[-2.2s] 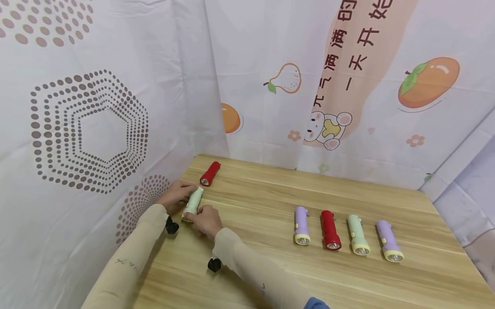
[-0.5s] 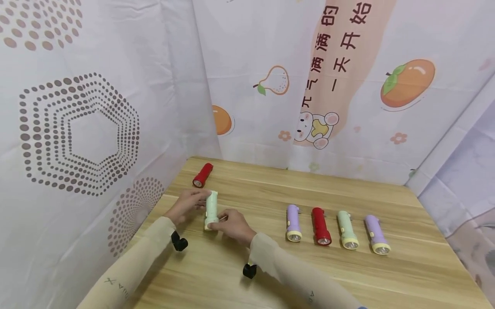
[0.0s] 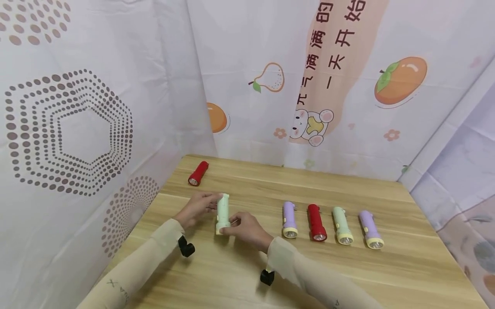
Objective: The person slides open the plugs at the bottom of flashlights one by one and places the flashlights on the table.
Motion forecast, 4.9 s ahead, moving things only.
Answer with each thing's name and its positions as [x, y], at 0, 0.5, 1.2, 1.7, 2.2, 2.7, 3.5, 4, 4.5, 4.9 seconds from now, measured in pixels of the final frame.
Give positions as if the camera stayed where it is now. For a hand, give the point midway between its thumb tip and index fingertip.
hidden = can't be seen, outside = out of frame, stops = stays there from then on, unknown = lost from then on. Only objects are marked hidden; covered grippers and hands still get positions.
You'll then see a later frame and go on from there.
pale green flashlight: [223, 215] [234, 222] [244, 227] [247, 228] [247, 234] [248, 239] stops
left hand: [219, 198] [231, 204] [241, 209] [243, 212] [244, 223] [246, 233] [247, 227] stops
right hand: [221, 231] [234, 238] [244, 244] [246, 244] [246, 249] [244, 249] stops

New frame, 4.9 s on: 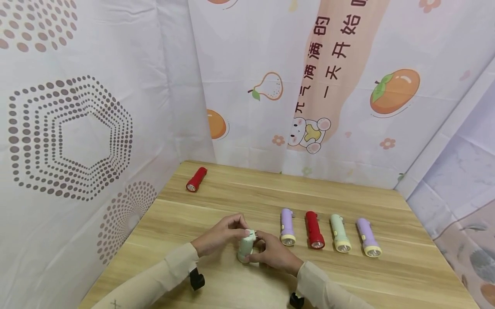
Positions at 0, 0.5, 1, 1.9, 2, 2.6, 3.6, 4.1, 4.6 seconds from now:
pale green flashlight: [247, 245] [246, 246] [246, 246] [246, 246] [247, 245] [247, 241] [252, 223] [257, 221] [258, 221]
left hand: [247, 235] [247, 235] [246, 235] [245, 240] [245, 241] [247, 230] [249, 206] [254, 205] [257, 206]
right hand: [243, 253] [243, 252] [243, 252] [243, 253] [242, 254] [244, 256] [252, 241] [256, 240] [257, 236]

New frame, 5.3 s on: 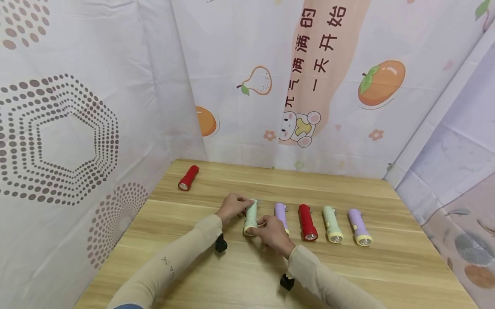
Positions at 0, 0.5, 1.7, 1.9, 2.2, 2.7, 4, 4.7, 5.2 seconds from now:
left hand: [250, 204] [250, 205] [243, 215] [242, 222] [241, 230] [240, 230] [198, 190] [179, 178] [176, 174]
right hand: [249, 231] [248, 232] [254, 226] [254, 230] [257, 236] [254, 237] [213, 224] [202, 214] [193, 207]

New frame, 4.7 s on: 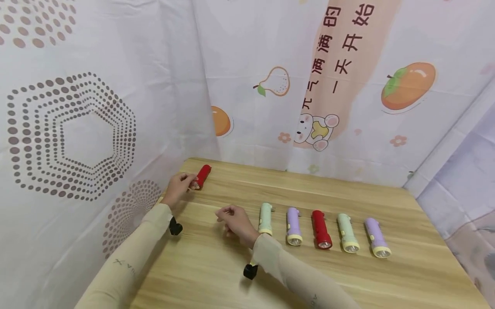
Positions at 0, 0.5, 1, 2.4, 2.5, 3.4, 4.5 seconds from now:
red flashlight: [202, 177] [202, 177] [202, 177] [201, 183] [200, 183] [203, 187] [221, 205]
left hand: [192, 177] [189, 174] [190, 170] [197, 180] [196, 179] [197, 175] [218, 190]
right hand: [214, 215] [206, 207] [203, 203] [197, 193] [199, 194] [201, 199] [220, 222]

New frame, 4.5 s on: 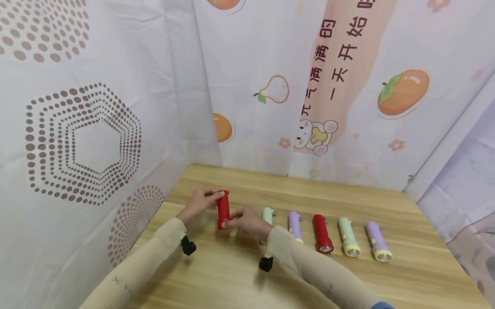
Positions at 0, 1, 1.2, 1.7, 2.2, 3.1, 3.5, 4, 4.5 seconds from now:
red flashlight: [223, 209] [236, 232] [237, 235] [238, 239] [240, 243] [240, 249] stops
left hand: [220, 195] [231, 217] [232, 220] [234, 225] [237, 232] [238, 245] [238, 238] stops
right hand: [222, 226] [235, 250] [237, 252] [237, 256] stops

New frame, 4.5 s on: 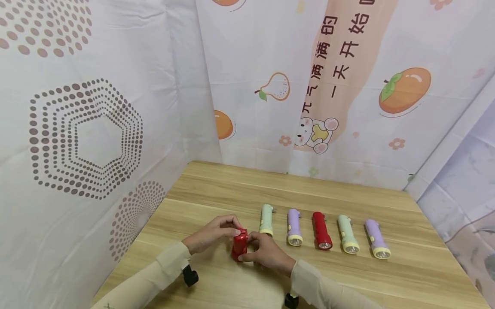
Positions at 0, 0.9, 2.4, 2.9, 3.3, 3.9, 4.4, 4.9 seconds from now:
red flashlight: [240, 245] [240, 244] [238, 239] [239, 226] [239, 219] [240, 214] stops
left hand: [238, 234] [241, 234] [237, 228] [238, 211] [239, 204] stops
right hand: [238, 255] [236, 253] [234, 254] [237, 244] [237, 238] [236, 231] stops

